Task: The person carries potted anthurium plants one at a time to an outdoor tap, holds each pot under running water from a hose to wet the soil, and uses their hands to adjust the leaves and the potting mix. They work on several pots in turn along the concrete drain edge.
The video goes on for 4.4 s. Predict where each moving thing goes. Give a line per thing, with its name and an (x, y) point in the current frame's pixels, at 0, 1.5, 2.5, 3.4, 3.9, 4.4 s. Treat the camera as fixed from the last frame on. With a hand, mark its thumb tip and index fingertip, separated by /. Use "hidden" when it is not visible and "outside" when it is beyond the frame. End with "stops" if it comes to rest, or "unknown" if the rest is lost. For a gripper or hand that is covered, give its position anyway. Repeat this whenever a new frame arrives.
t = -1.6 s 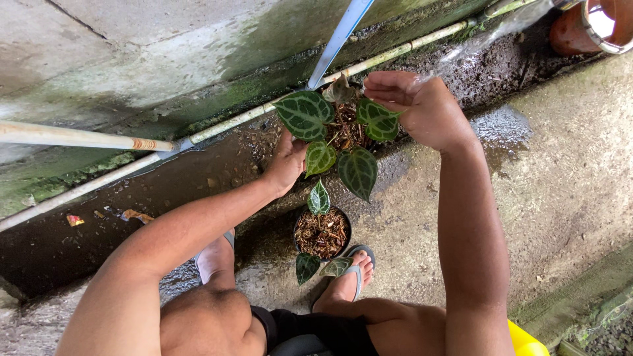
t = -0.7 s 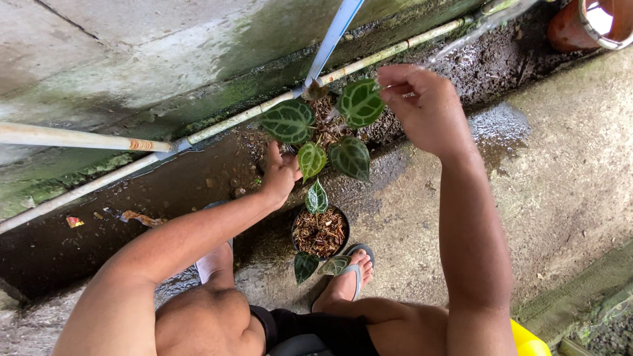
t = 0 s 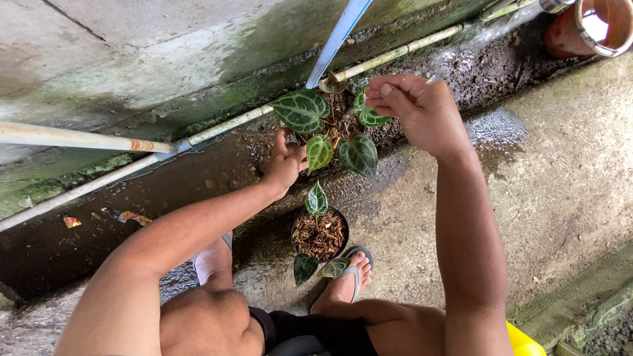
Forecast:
larger anthurium in black pot: (329, 121) (326, 120) (338, 111) stops
left hand: (304, 146)/(298, 129) (300, 149)/(293, 131) (310, 134)/(306, 117) stops

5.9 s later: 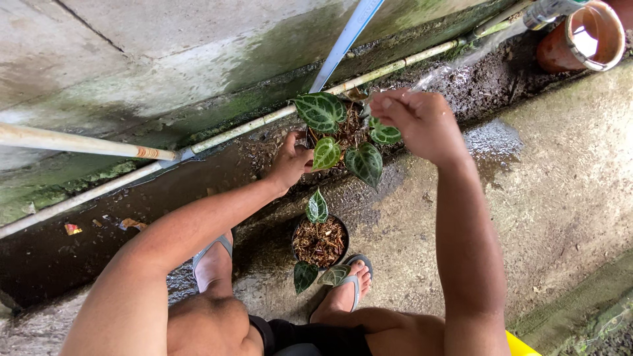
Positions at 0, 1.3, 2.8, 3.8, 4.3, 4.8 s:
larger anthurium in black pot: (340, 128) (340, 126) (343, 130) (370, 171) (414, 146) (419, 138)
left hand: (314, 151)/(309, 137) (313, 147)/(307, 132) (317, 149)/(311, 131) (330, 172)/(334, 152) (386, 141)/(390, 113) (391, 112)/(411, 95)
right hand: (385, 103)/(374, 98) (383, 105)/(374, 99) (379, 111)/(369, 108) (454, 170)/(441, 168) (414, 180)/(415, 168) (438, 171)/(424, 171)

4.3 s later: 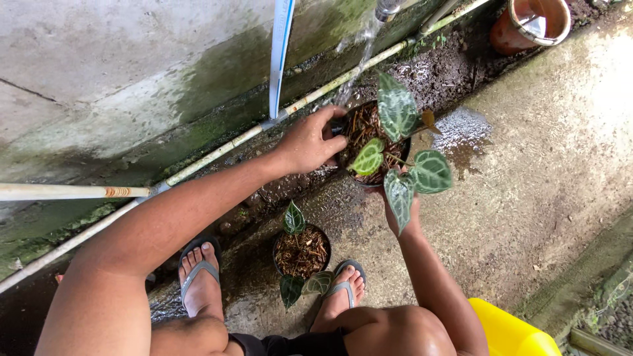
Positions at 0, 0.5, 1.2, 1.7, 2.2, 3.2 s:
larger anthurium in black pot: (374, 141) (373, 132) (335, 183) (296, 177) (283, 152) (286, 150)
left hand: (343, 140)/(344, 113) (336, 111)/(355, 93) (292, 196)/(296, 167) (265, 210)/(273, 204) (265, 180)/(271, 175) (267, 173)/(275, 165)
right hand: (382, 174)/(383, 163) (401, 161)/(388, 164) (375, 193)/(371, 194) (329, 156)/(327, 163) (327, 103)/(316, 104) (330, 114)/(319, 116)

